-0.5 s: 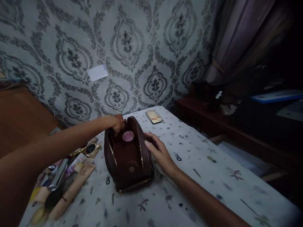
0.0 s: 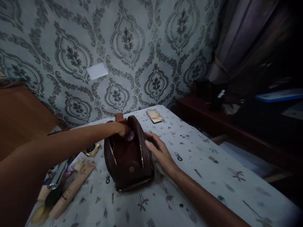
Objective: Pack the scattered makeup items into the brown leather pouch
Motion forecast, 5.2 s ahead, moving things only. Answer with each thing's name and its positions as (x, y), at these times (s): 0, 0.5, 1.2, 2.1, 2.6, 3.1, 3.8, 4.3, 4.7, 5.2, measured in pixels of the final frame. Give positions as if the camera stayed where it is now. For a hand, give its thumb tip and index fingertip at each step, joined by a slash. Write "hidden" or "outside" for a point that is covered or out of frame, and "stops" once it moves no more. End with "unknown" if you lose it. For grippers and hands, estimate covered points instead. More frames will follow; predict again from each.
gold square compact with black round center: (92, 149) (92, 149) (92, 149) (94, 147) (91, 121) (104, 125) (122, 131) (114, 125) (108, 131) (109, 130)
right hand: (144, 140)/(141, 134) (144, 139)/(142, 134) (106, 222)/(93, 216) outside/(96, 222) outside outside (125, 133)/(127, 122) (114, 128)/(121, 116) (110, 137)/(114, 119) (101, 139)/(107, 126)

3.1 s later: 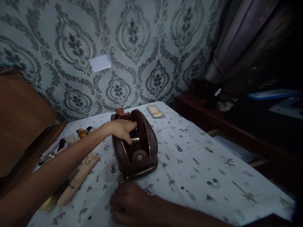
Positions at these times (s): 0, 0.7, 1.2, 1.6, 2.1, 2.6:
gold square compact with black round center: (115, 116) (132, 122) (126, 116) (120, 122) (121, 120) (122, 121)
right hand: (113, 216)/(119, 214) (138, 124)/(138, 114) (130, 118)/(132, 108) (125, 127)/(126, 111) (114, 129)/(118, 117) (116, 129)/(119, 119)

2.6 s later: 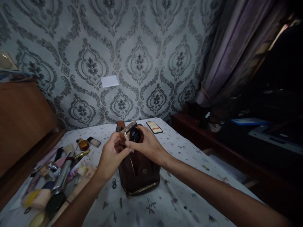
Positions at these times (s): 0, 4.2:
gold square compact with black round center: (133, 134) (138, 153)
left hand: (132, 146)/(127, 139) (126, 157)/(131, 153)

